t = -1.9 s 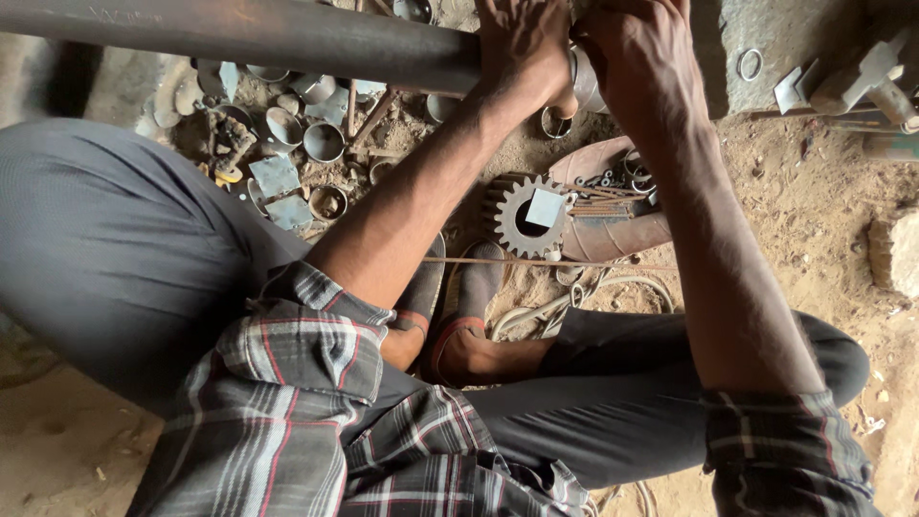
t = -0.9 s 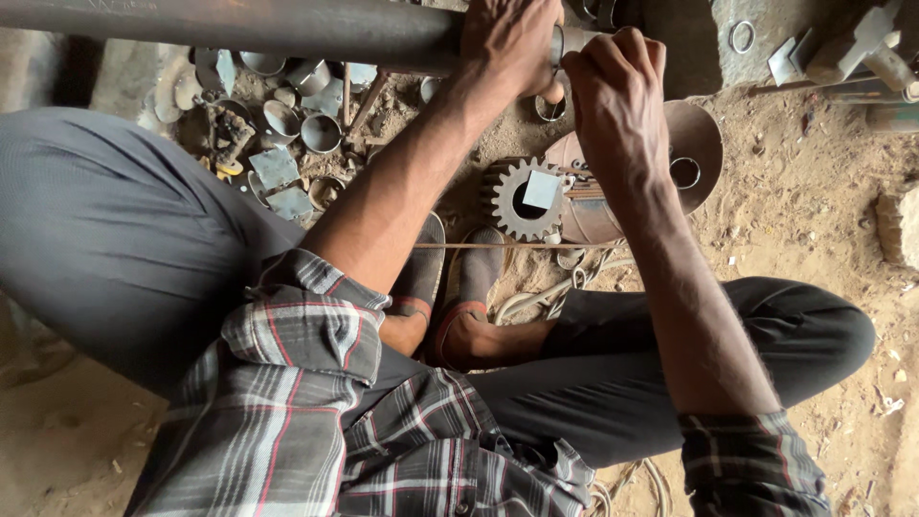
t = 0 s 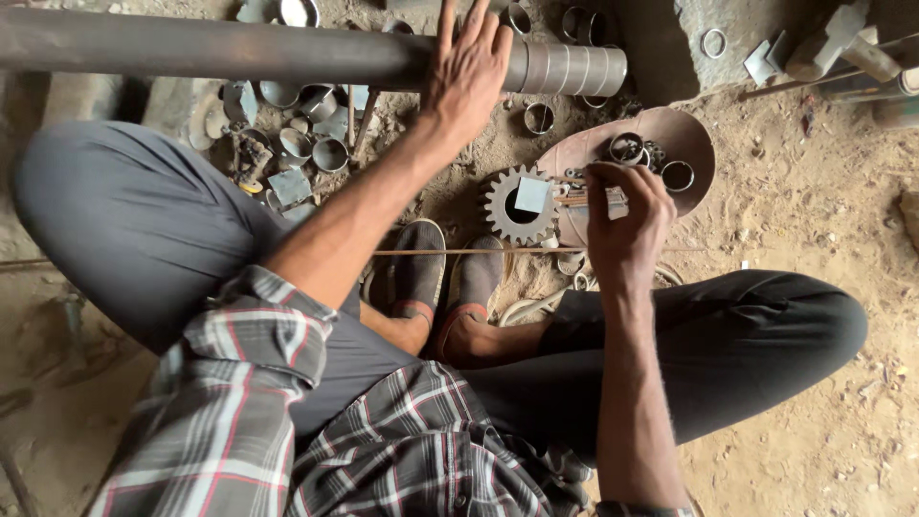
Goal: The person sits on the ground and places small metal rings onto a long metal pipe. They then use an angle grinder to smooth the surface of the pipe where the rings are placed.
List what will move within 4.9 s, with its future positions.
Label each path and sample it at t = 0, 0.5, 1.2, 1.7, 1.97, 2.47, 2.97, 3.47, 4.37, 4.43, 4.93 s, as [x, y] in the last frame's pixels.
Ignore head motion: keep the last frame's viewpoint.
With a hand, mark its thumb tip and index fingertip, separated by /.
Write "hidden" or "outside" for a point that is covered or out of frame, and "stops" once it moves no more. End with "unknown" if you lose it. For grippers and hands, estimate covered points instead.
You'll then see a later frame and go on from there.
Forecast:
long dark metal pipe: [309, 55] [308, 57] [307, 52] [305, 60] [312, 66] [329, 62] stops
small white chalk stick: [586, 169] [576, 134] hidden hidden hidden hidden [626, 53] [622, 140] [610, 60] [597, 49] [570, 22]
left hand: [485, 77]/[498, 17] [526, 106]/[523, 22] [530, 92]/[527, 36] [542, 98]/[522, 26] [539, 101]/[520, 29] [532, 104]/[517, 33] [521, 101]/[508, 46] [500, 89]/[507, 35] [537, 89]/[531, 37] [538, 87]/[532, 38] [543, 84]/[535, 38]
right hand: [591, 171]/[594, 165] [579, 137]/[578, 130] [558, 20]/[552, 13] [528, 14]/[533, 11] [535, 12]/[528, 7] [552, 49]/[544, 55] [633, 60]/[630, 54] [632, 145]/[636, 136] [616, 70]/[613, 59] [610, 58]/[600, 46] [576, 21]/[573, 16]

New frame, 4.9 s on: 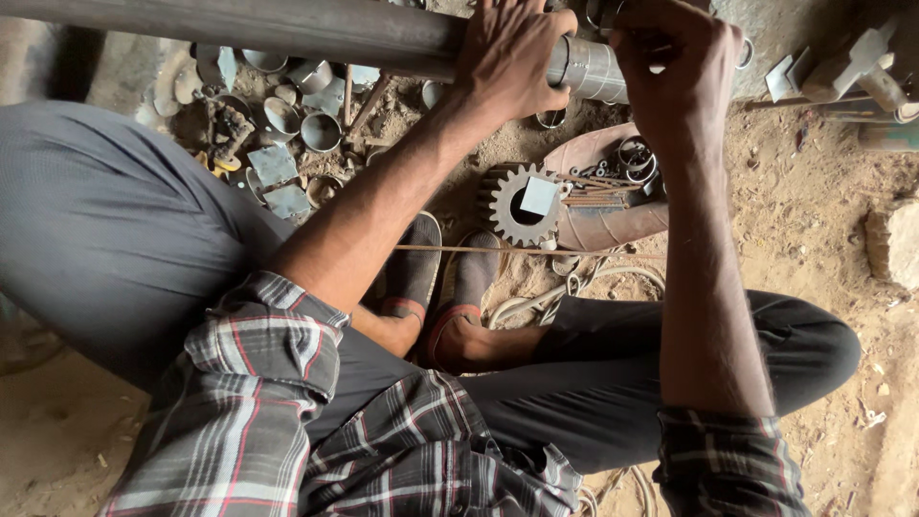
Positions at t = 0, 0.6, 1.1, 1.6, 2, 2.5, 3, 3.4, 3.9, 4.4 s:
long dark metal pipe: [323, 29] [318, 43] [326, 44] [329, 39] [330, 32] [329, 29] [327, 26] [324, 33] [301, 30] [304, 33]
small white chalk stick: [612, 34] hidden hidden hidden hidden [639, 110] [625, 152] [618, 67] hidden hidden
left hand: [560, 87]/[558, 37] [585, 92]/outside [585, 88]/outside [575, 78]/[557, 23] [565, 70]/[558, 24] unknown
right hand: [619, 34]/[616, 28] [575, 38]/[577, 17] [585, 34]/[573, 3] [581, 61]/[578, 66] [572, 82]/[568, 82] [645, 113]/[642, 108] [634, 159]/[636, 144] [623, 72]/[621, 74] [577, 23]/[586, 19] [584, 30]/[580, 13]

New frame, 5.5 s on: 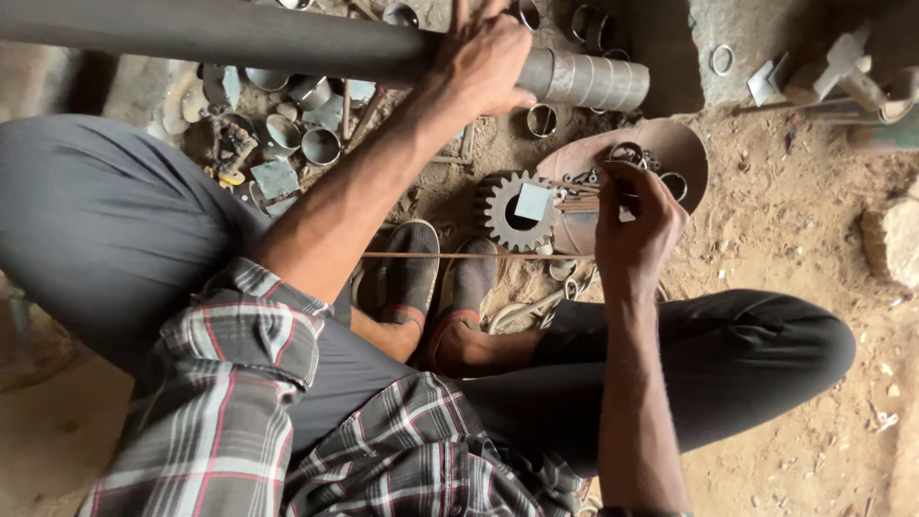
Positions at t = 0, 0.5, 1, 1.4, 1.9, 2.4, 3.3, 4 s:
long dark metal pipe: [319, 45] [330, 37] [343, 38] [366, 36] [345, 38] [351, 36] [298, 22] [391, 31]
small white chalk stick: [597, 164] [599, 162] [594, 165] [604, 169] [629, 175] [601, 174] [575, 182] [585, 181]
left hand: [526, 107]/[512, 46] [518, 105]/[538, 13] [538, 107]/[545, 49] [500, 104]/[516, 36] [340, 79]/[348, 4] [358, 82]/[369, 0] [457, 111]/[472, 13] [532, 120]/[564, 58]
right hand: [605, 172]/[607, 164] [602, 171]/[605, 160] [600, 173]/[603, 162] [610, 174]/[615, 161] [633, 182]/[641, 168] [604, 185]/[606, 171] [583, 193]/[586, 179] [588, 190]/[592, 175]

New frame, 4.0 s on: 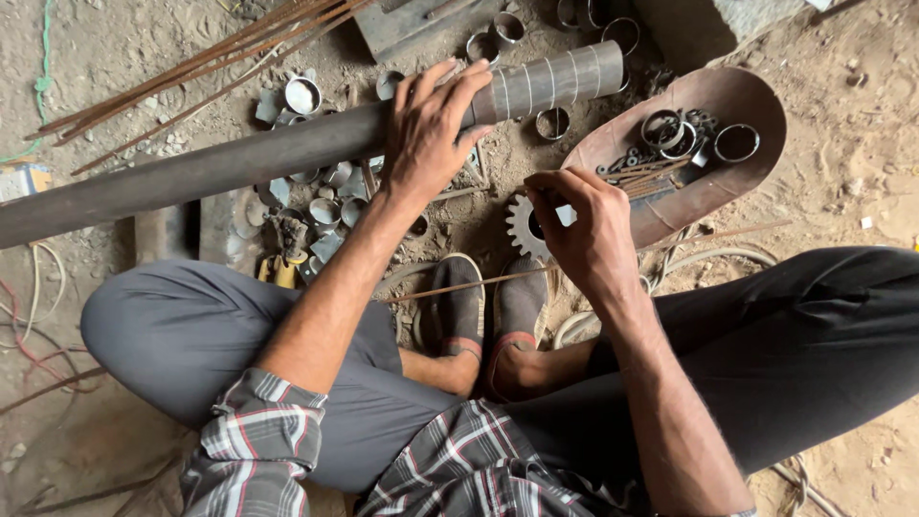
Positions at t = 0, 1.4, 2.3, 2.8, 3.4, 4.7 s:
long dark metal pipe: [313, 144] [337, 130] [340, 137] [290, 202] stops
small white chalk stick: [526, 187] [538, 179] [561, 171] [543, 194] [503, 250] hidden
grey angle grinder: hidden hidden hidden hidden [866, 348] [607, 214]
left hand: [492, 133]/[483, 72] [511, 122]/[495, 56] [517, 128]/[504, 54] [528, 193]/[528, 182] [500, 240]/[502, 238] [598, 351]/[593, 298]
right hand: [533, 193]/[530, 178] [547, 187]/[542, 172] [564, 177]/[561, 161] [573, 205]/[566, 183] [842, 348]/[867, 370] [577, 276]/[607, 211]

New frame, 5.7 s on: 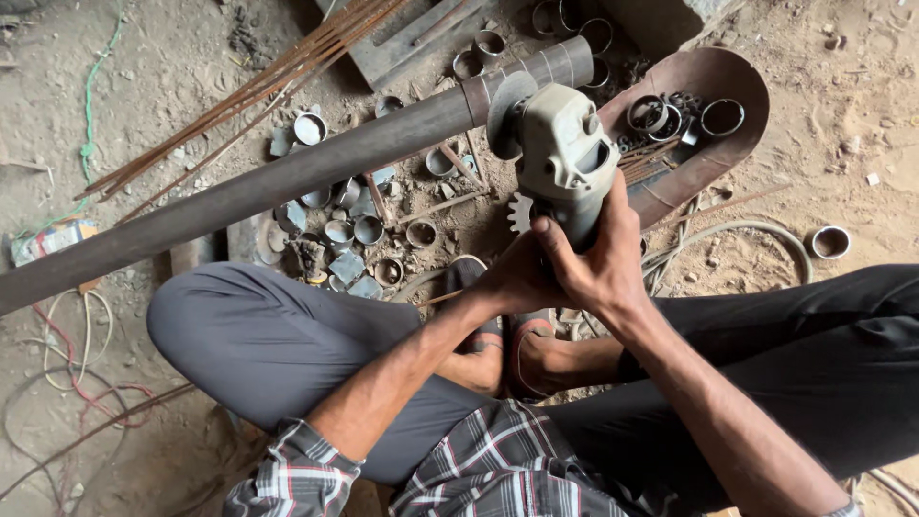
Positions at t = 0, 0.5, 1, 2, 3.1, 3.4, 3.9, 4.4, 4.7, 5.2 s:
small white chalk stick: hidden [507, 221] [460, 150] [474, 120] [479, 147] [513, 209] [504, 201] [499, 191] [500, 150] [516, 128]
grey angle grinder: [564, 161] [682, 122] [615, 131] [611, 135] [605, 139] [632, 121] [644, 122] [645, 121] [640, 126] [604, 140]
left hand: [588, 300]/[587, 245] [480, 219]/[492, 212] [466, 157]/[466, 129] [473, 133]/[462, 121] [473, 133]/[463, 122] [513, 198]/[507, 188] [497, 201]/[493, 192] [499, 183]/[503, 187] [497, 163]/[497, 150] [507, 137]/[505, 124]
right hand: [540, 214]/[580, 160] [635, 158]/[694, 123] [579, 175]/[642, 137] [584, 182]/[642, 147] [582, 183]/[639, 150] [601, 167]/[655, 141] [606, 166]/[667, 147] [607, 167]/[667, 143] [609, 170]/[663, 140] [585, 185]/[639, 156]

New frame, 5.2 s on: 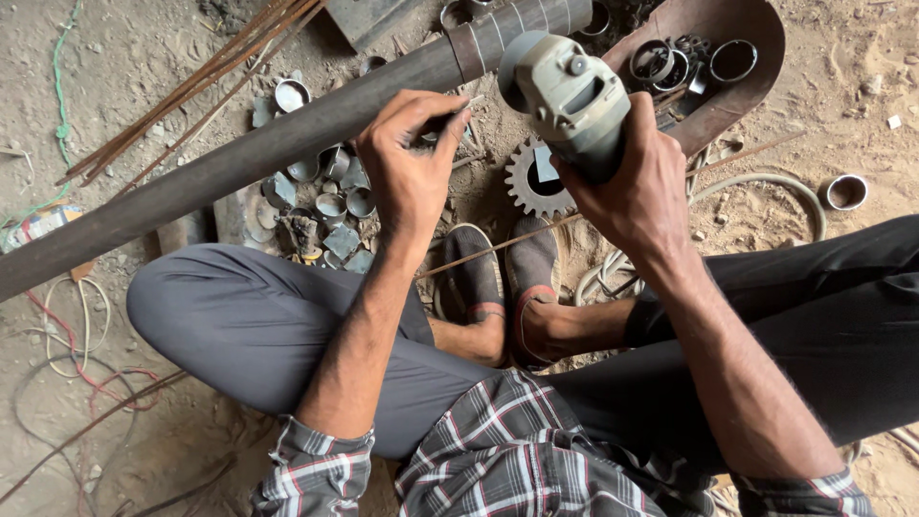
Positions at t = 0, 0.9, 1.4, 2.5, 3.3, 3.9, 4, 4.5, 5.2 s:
left hand: [465, 113]/[460, 98] [482, 118]/[478, 108] [482, 118]/[479, 111] [483, 119]/[478, 112] [454, 109]/[447, 100] [473, 108]/[467, 101] [480, 110]/[474, 105] [482, 112]/[476, 107] [458, 102]/[452, 98]

